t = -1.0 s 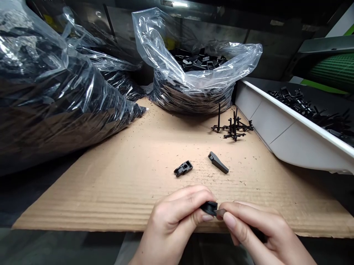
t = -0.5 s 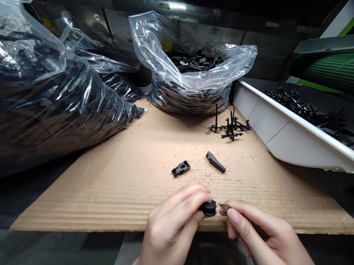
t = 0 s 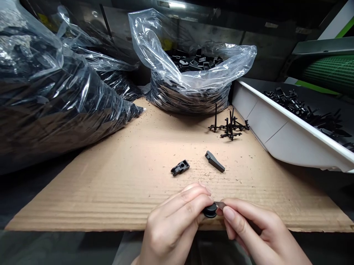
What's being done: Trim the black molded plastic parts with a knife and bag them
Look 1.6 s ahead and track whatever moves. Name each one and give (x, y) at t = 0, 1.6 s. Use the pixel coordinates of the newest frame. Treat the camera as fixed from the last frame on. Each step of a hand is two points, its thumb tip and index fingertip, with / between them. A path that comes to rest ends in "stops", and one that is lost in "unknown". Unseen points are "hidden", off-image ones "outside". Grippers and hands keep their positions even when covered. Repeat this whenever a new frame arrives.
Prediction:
black plastic clip body: (210, 210) (203, 196)
left hand: (200, 212)/(218, 206) (208, 206)/(206, 184)
right hand: (221, 212)/(234, 241) (225, 216)/(215, 199)

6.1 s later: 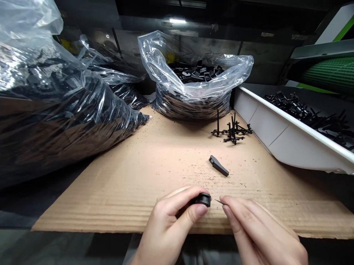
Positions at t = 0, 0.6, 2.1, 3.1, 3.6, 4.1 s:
metal trimming knife: (221, 202) (217, 200) (221, 211) hidden hidden (240, 204)
black plastic clip body: (200, 200) (201, 200) (210, 214) hidden hidden hidden
tapered black plastic lever: (219, 166) (219, 166) (219, 166) (219, 166) (218, 167) (194, 181)
left hand: (207, 205)/(214, 199) (209, 204)/(218, 202) (195, 214)/(218, 209) unknown
right hand: (229, 215)/(223, 207) (228, 211)/(218, 202) (224, 214)/(224, 237) unknown

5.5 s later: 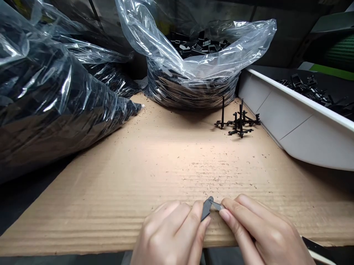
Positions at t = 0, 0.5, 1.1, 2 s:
metal trimming knife: (218, 207) (220, 200) (221, 209) (224, 198)
left hand: (202, 221)/(209, 212) (200, 221)/(210, 219) stops
right hand: (228, 215)/(223, 224) (231, 209)/(223, 220) (232, 219)/(226, 230) (231, 206)/(226, 213)

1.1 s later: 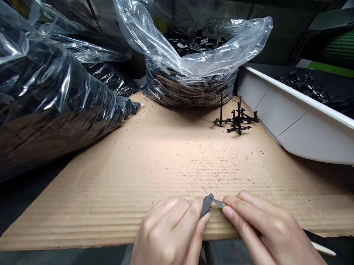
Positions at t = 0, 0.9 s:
metal trimming knife: (220, 204) (222, 194)
right hand: (230, 213)/(225, 224) (230, 200)/(224, 208)

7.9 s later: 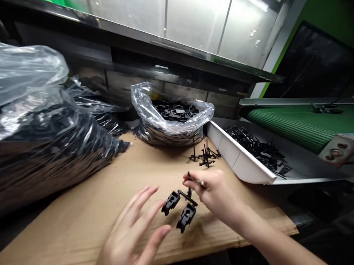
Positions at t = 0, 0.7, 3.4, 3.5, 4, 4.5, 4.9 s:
metal trimming knife: (197, 181) (215, 187) (205, 238) (212, 223) (205, 225) (202, 224) (200, 226)
black plastic sprue: (188, 195) (194, 190) hidden hidden hidden hidden hidden
black plastic clip body: (186, 217) (181, 226) (190, 232) (190, 231) (188, 219) (187, 224) (188, 227)
black plastic clip body: (171, 202) (169, 211) (167, 208) stops
left hand: (162, 227)/(164, 203) (176, 229)/(183, 218) (186, 236)/(196, 222) (189, 237)/(200, 225) (192, 227)/(194, 226) (186, 232)/(197, 218) (184, 235)/(194, 218)
right hand: (187, 181)/(186, 189) (190, 175)/(188, 176) (203, 232)/(203, 261) (201, 228)/(203, 244) (211, 237)/(203, 224) (208, 235)/(201, 226) (204, 236)/(195, 232)

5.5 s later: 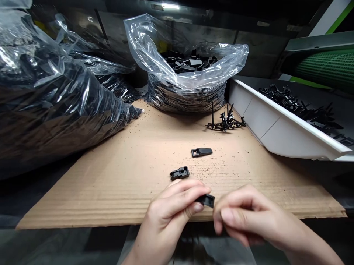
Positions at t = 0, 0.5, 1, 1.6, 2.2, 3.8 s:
metal trimming knife: (218, 198) (219, 199) (220, 208) (221, 201) (213, 196) hidden
black plastic clip body: (206, 200) (208, 201) (210, 210) (204, 192) (204, 191) hidden
left hand: (198, 201)/(214, 192) (194, 202)/(213, 198) (197, 202)/(218, 203) (204, 204)/(207, 185) (203, 200)/(209, 184) (178, 185)/(179, 173)
right hand: (215, 219)/(219, 250) (224, 206)/(219, 218) (218, 210)/(223, 233) (224, 213)/(218, 198) (220, 209)/(209, 200) unknown

